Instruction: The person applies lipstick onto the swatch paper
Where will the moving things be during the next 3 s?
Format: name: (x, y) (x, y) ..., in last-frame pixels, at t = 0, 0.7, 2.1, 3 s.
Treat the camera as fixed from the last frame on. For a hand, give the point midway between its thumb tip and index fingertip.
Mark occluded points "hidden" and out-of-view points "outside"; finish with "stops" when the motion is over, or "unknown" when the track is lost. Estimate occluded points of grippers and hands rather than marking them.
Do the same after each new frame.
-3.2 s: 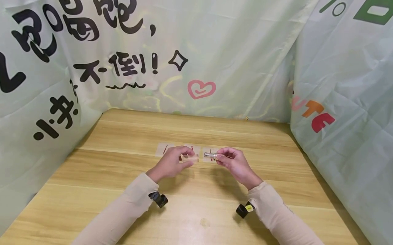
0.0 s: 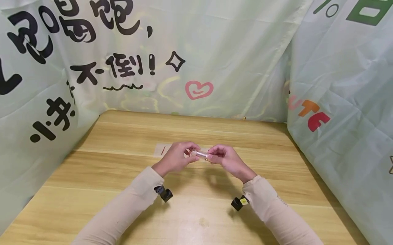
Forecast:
silver and pink lipstick tube: (205, 156) (212, 149) (227, 150) (226, 152)
clear lipstick cap: (199, 154) (209, 147) (224, 149) (225, 150)
left hand: (203, 155) (190, 150) (161, 157) (154, 172)
right hand: (211, 157) (220, 150) (233, 153) (229, 156)

